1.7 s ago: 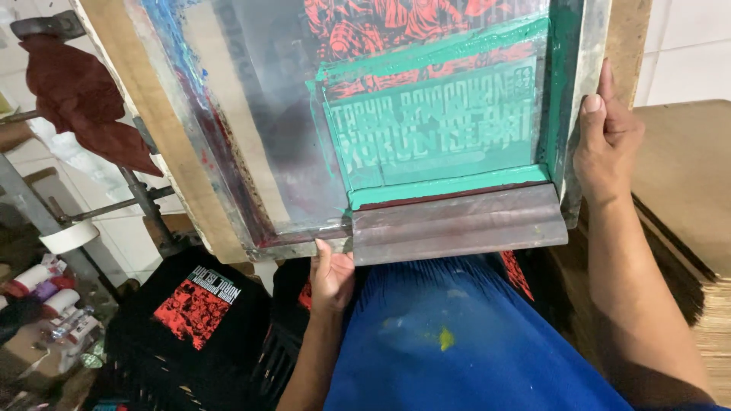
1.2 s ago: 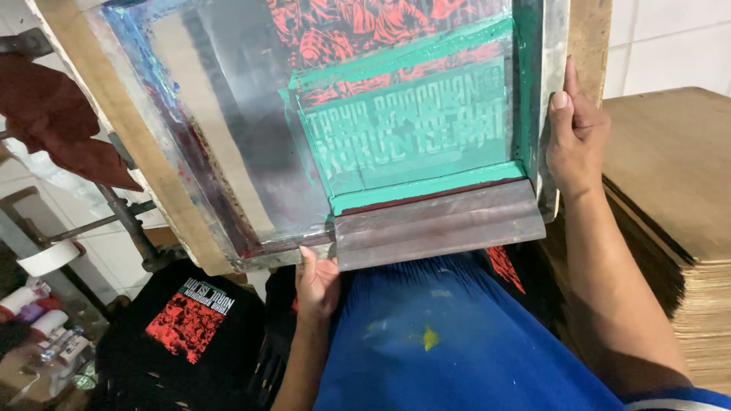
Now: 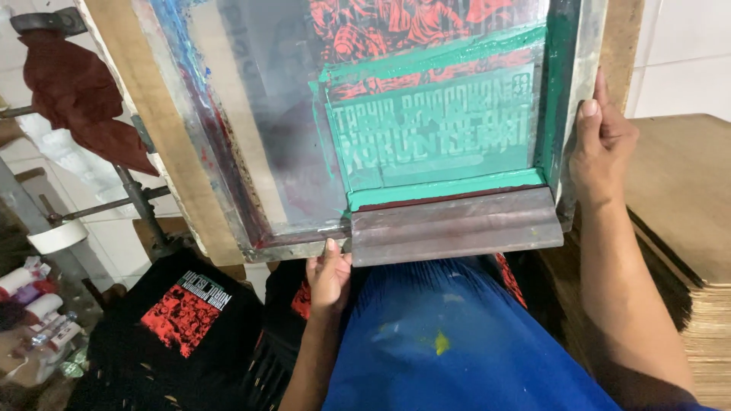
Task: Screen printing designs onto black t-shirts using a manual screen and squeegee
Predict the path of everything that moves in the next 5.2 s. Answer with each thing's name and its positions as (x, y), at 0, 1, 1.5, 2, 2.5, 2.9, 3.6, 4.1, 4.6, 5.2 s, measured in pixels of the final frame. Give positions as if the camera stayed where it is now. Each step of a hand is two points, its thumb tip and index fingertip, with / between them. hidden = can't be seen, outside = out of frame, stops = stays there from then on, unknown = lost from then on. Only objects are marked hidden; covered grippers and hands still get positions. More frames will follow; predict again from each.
left hand: (331, 243)/(330, 243) (330, 242)/(332, 232) (327, 244)/(329, 247) (337, 245)/(337, 238) (337, 244)/(342, 254) (337, 245)/(341, 248) (335, 243)/(331, 230) (335, 240)/(338, 249) (344, 236)/(335, 229) (346, 235)/(340, 228)
right hand: (590, 103)/(597, 74) (583, 105)/(592, 77) (582, 105)/(592, 76) (587, 106)/(598, 77) (588, 106)/(582, 138) (588, 106)/(572, 122) (589, 100)/(590, 137) (582, 106)/(598, 74) (440, 245)/(427, 229) (455, 223)/(447, 214)

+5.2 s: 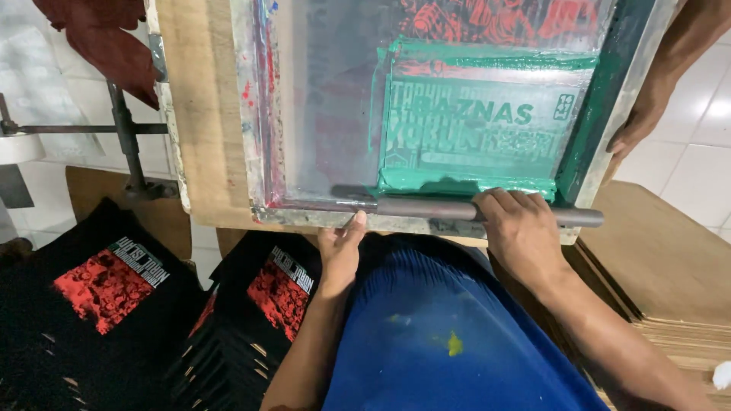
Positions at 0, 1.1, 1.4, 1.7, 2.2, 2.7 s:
gray-brown squeegee: (485, 211) (513, 83) (489, 169) (499, 152) (499, 150) (482, 222)
left hand: (365, 216)/(357, 208) (354, 225)/(355, 230) (357, 220)/(348, 233) (361, 219)/(359, 227) (361, 219)/(358, 232) (362, 215)/(355, 212)
right hand: (488, 219)/(485, 207) (520, 83)/(510, 82) (500, 166)/(487, 162) (505, 152)/(494, 153) (508, 150)/(496, 144) (483, 226)/(470, 215)

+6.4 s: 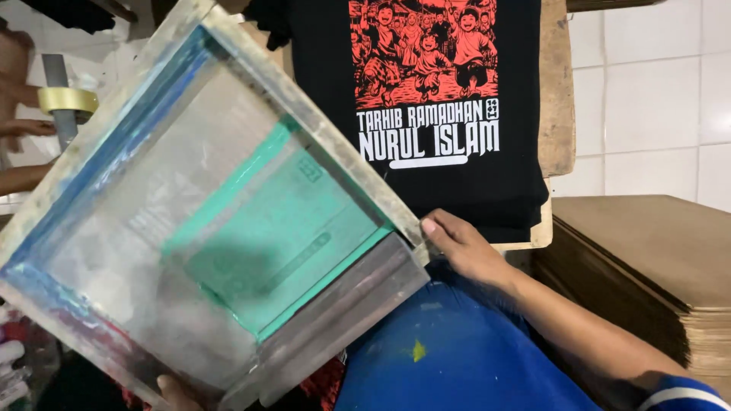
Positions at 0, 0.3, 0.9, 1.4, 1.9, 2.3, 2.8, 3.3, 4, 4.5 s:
screen printing frame with green ink: (211, 234) (300, 150) (376, 115) (377, 113) (375, 115) (374, 114) (374, 113) stops
gray-brown squeegee: (331, 325) (397, 253) (445, 214) stops
left hand: (163, 373)/(146, 371) (205, 250)/(217, 259) (274, 169)/(278, 195) (266, 169)/(267, 201) (266, 175)/(266, 201) (266, 174)/(269, 199) (267, 174)/(272, 198) (272, 176)/(272, 199) (274, 168)/(274, 191) (284, 172)/(276, 192)
right hand: (424, 224)/(421, 241) (503, 205)/(489, 218) (544, 209)/(545, 191) (541, 205)/(545, 186) (539, 205)/(542, 185) (537, 206)/(541, 187) (538, 207)/(543, 187) (539, 208)/(544, 189) (543, 212)/(549, 195) (544, 184)/(540, 171)

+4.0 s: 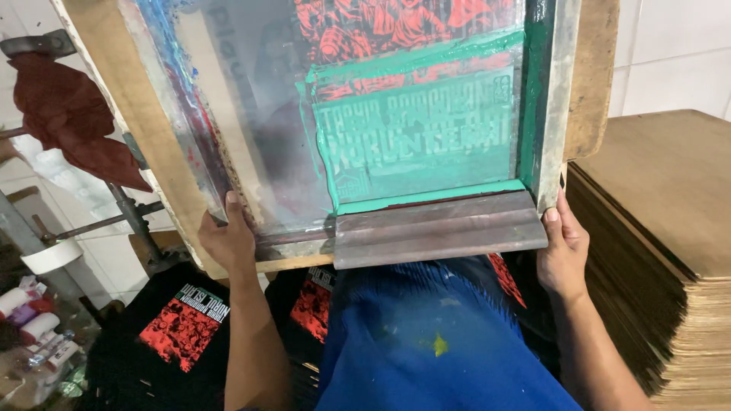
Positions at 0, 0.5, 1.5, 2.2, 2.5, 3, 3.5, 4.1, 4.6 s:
left hand: (231, 194)/(238, 215) (243, 197)/(241, 216) (278, 247)/(300, 234) (283, 245)/(296, 225) (280, 248)/(291, 229) (283, 247)/(293, 230) (282, 247)/(292, 229) (284, 249)/(310, 272) (287, 248)/(293, 228)
right hand: (555, 212)/(563, 189) (561, 200)/(557, 179) (575, 85)/(577, 54) (574, 87)/(575, 59) (571, 91)/(574, 65) (578, 87)/(580, 58) stops

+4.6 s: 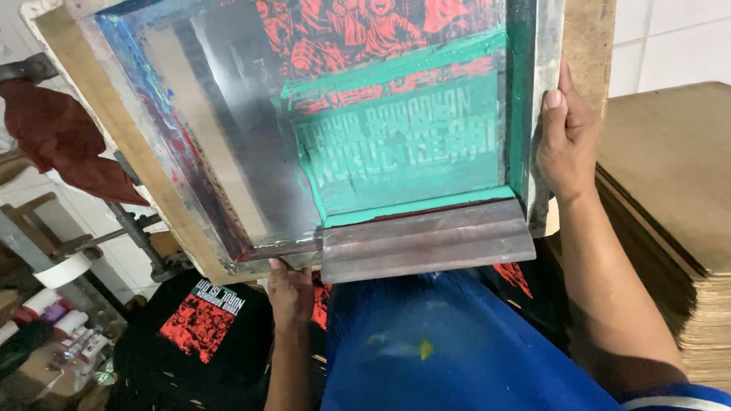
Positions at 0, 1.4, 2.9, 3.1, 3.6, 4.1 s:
left hand: (272, 260)/(279, 239) (279, 256)/(293, 243) (269, 259)/(286, 247) (276, 257)/(287, 244) (291, 255)/(301, 238) (293, 254)/(296, 243)
right hand: (554, 95)/(563, 61) (553, 93)/(561, 57) (554, 94)/(547, 76) (554, 92)/(549, 125) (555, 92)/(565, 131) (555, 91)/(549, 125)

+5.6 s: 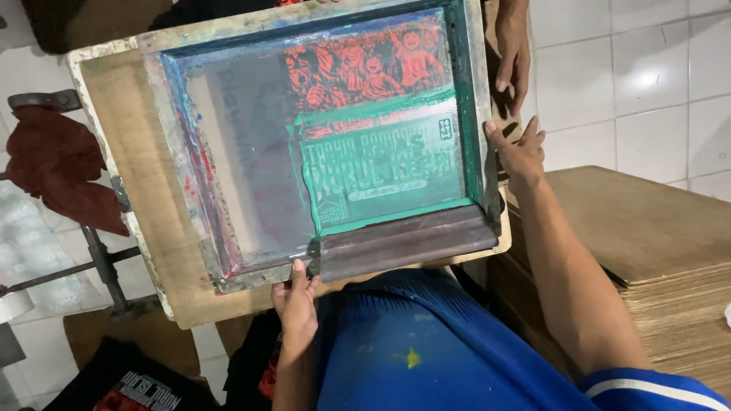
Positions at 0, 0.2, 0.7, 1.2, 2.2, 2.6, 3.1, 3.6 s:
gray-brown squeegee: (407, 244) (407, 244) (407, 241) (415, 221) (406, 145) (411, 179) (403, 141) (407, 189)
right hand: (488, 123)/(537, 118) (489, 124)/(546, 116) (405, 259)/(395, 244) (414, 232)/(414, 221) (404, 150)/(394, 145) (408, 180)/(398, 179) (406, 147)/(396, 147) (403, 189)/(392, 187)

